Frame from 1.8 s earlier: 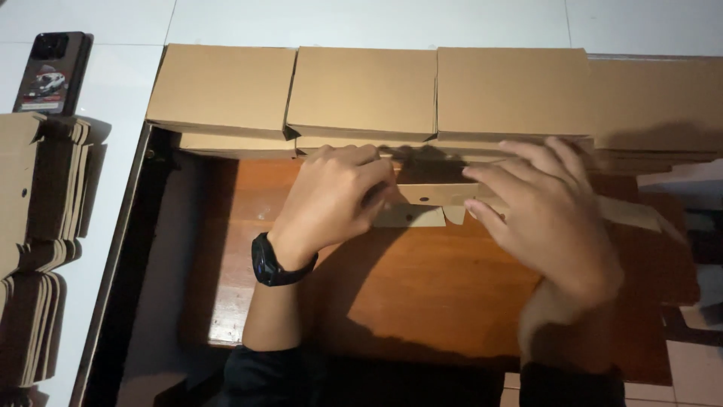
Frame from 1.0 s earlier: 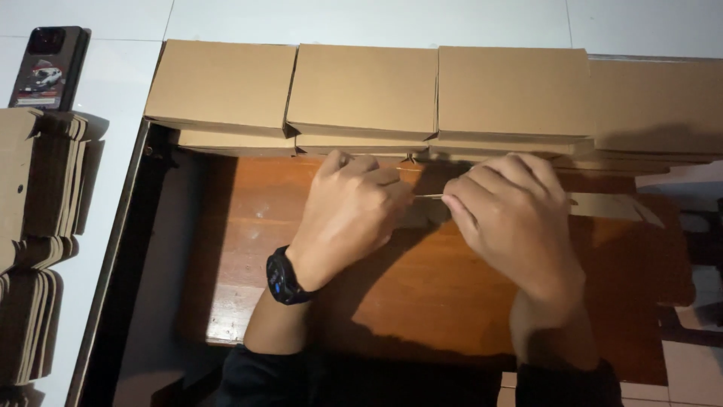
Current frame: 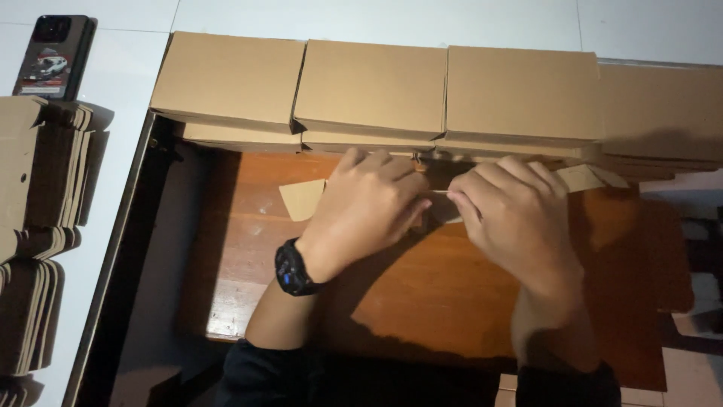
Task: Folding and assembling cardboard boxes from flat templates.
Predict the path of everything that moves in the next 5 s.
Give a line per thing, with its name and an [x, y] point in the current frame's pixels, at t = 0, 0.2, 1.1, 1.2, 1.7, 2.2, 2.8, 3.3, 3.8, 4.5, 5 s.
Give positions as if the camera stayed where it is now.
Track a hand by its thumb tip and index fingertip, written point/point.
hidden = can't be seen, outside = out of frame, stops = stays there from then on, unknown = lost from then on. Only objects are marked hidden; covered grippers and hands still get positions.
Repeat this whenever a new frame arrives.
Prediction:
brown cardboard box template: [443, 206] [440, 206] [433, 203] [426, 201] [419, 204] [395, 202] [362, 201] [347, 199] [351, 194] [335, 191] [327, 193]
left hand: [422, 197]/[412, 195] [412, 185]/[408, 197] [427, 193]/[417, 190] [415, 189]/[413, 192] [424, 196]/[417, 191] [416, 190]/[405, 191] [415, 187]/[402, 186] [420, 178]/[406, 185] [367, 161]/[376, 169] [423, 179]/[416, 178] [440, 184]/[426, 185]
right hand: [453, 183]/[461, 197] [453, 188]/[459, 198] [448, 184]/[450, 191] [445, 194]/[453, 188] [469, 194]/[469, 198] [483, 198]/[486, 190] [459, 183]/[458, 191] [460, 184]/[458, 188] [474, 168]/[474, 170] [472, 187]/[462, 166] [461, 178]/[464, 189]

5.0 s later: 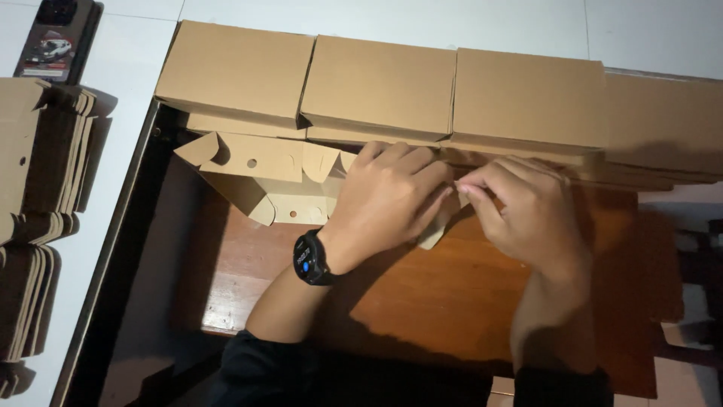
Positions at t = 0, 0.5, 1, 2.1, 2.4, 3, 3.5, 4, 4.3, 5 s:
brown cardboard box template: [333, 190] [326, 188] [319, 185] [406, 203] [415, 211] [450, 229] [378, 225] [410, 227] [412, 222] [409, 200]
left hand: [447, 185]/[433, 186] [445, 178]/[430, 177] [439, 174]/[426, 178] [327, 199]/[325, 183] [300, 272]/[285, 239] [374, 339]/[381, 328] [370, 339]/[380, 335] [332, 299]/[325, 292] [345, 288]/[332, 292] [421, 261]/[413, 238]
right hand: [468, 180]/[470, 192] [467, 174]/[465, 183] [454, 178]/[455, 183] [535, 175]/[522, 162] [590, 178]/[579, 163] [510, 99]/[497, 74] [415, 159]/[415, 133] [461, 310]/[466, 295] [452, 297]/[455, 289] [462, 255]/[473, 246]

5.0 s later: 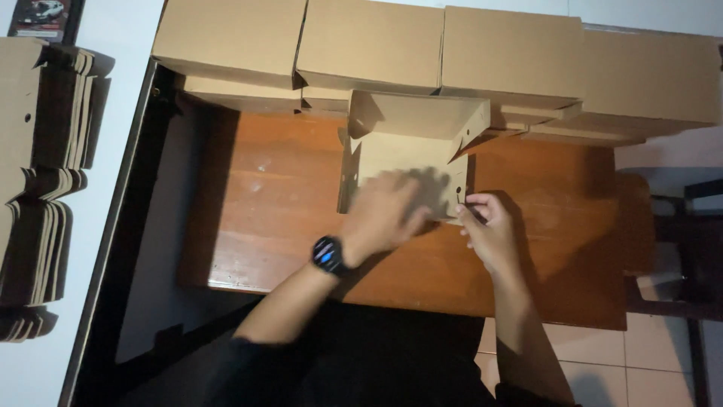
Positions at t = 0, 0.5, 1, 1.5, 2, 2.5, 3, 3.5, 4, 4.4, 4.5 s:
brown cardboard box template: [409, 156] [409, 157] [406, 158] [402, 154] [421, 191] [372, 194] [355, 196] [369, 202] [384, 209] [378, 209] [375, 209]
left hand: [423, 210]/[415, 189] [449, 225]/[457, 193] [444, 225]/[454, 193] [442, 228]/[451, 194] [371, 232]/[366, 228] [295, 235]/[248, 220] [396, 270]/[390, 249] [447, 252]/[441, 236] [480, 213]/[480, 204] [488, 221]/[470, 208] [482, 221]/[470, 209]
right hand: [459, 207]/[470, 200] [465, 208]/[469, 202] [465, 208]/[470, 206] [461, 209]/[464, 204] [489, 195]/[488, 190] [478, 159]/[462, 152] [466, 200]/[461, 195] [488, 196]/[488, 193] [498, 187]/[506, 185] [478, 231]/[486, 231] [476, 234]/[486, 229]

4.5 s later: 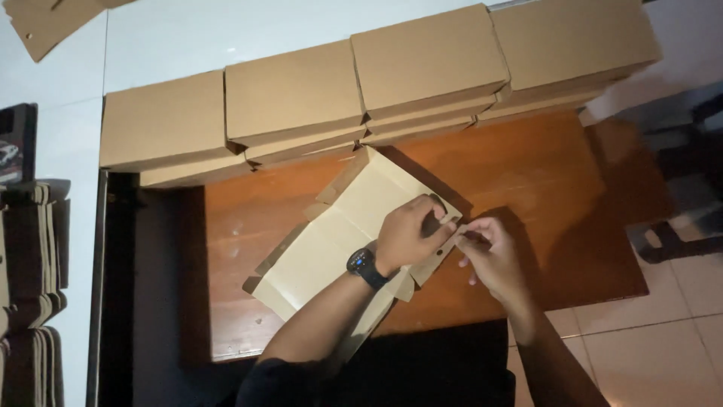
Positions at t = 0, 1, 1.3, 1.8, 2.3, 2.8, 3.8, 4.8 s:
brown cardboard box template: [350, 243] [351, 242] [351, 245] [347, 245] [347, 248] [343, 249] [348, 278] [379, 270]
left hand: [454, 228]/[440, 218] [442, 230]/[452, 221] [443, 231]/[453, 223] [444, 234]/[450, 221] [442, 242]/[443, 229] [398, 298]/[392, 285] [371, 330]/[370, 327] [368, 331]/[375, 331]
right hand: [457, 239]/[468, 229] [457, 233]/[466, 220] [458, 233]/[466, 220] [463, 235]/[468, 221] [466, 232]/[470, 220] [438, 238]/[434, 221] [354, 218]/[336, 225] [414, 214]/[384, 218]

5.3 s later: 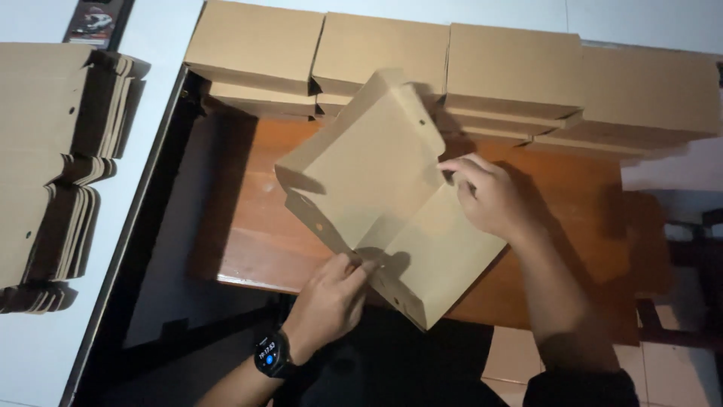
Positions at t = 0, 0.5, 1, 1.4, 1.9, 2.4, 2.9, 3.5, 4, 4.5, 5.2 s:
brown cardboard box template: [393, 209] [434, 115] [415, 115] [412, 131] [404, 131] [401, 136] [403, 139] [397, 129] [400, 133] [413, 190] [382, 190]
left hand: [363, 282]/[374, 262] [366, 161]/[338, 137] [347, 151]/[348, 132] [347, 153]/[347, 136] [372, 149]/[385, 145] [355, 173]/[364, 169] [351, 183]/[361, 159] [349, 164]/[346, 164] [344, 164]/[356, 167] [390, 195]/[408, 197] [346, 199]/[356, 194]
right hand: [465, 180]/[442, 169] [526, 115]/[518, 93] [496, 115]/[499, 109] [488, 115]/[503, 80] [479, 131]/[484, 89] [486, 130]/[483, 96] [479, 117]/[482, 88] [472, 137]/[488, 102] [464, 134]/[474, 117] [475, 135]/[473, 123] [479, 115]/[481, 104]

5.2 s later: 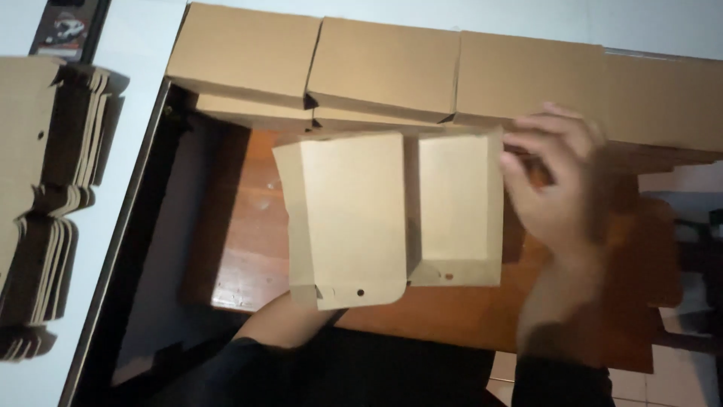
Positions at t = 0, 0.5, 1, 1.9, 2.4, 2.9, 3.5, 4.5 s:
brown cardboard box template: [390, 215] [324, 163] [424, 197] [437, 193] [437, 197] [440, 197] [449, 193] [464, 198]
left hand: [350, 216]/[360, 209] [341, 188]/[343, 179] [317, 170]/[310, 164] [502, 175]/[486, 141] [485, 165]/[474, 137] [484, 166]/[476, 138] [491, 164]/[473, 136] [500, 161]/[502, 148]
right hand: [502, 150]/[505, 137] [462, 187]/[474, 162] [504, 166]/[519, 132] [496, 155]/[499, 139] [503, 149]/[504, 134] [506, 141]/[507, 132] [501, 156]/[498, 135] [503, 174]/[515, 139]

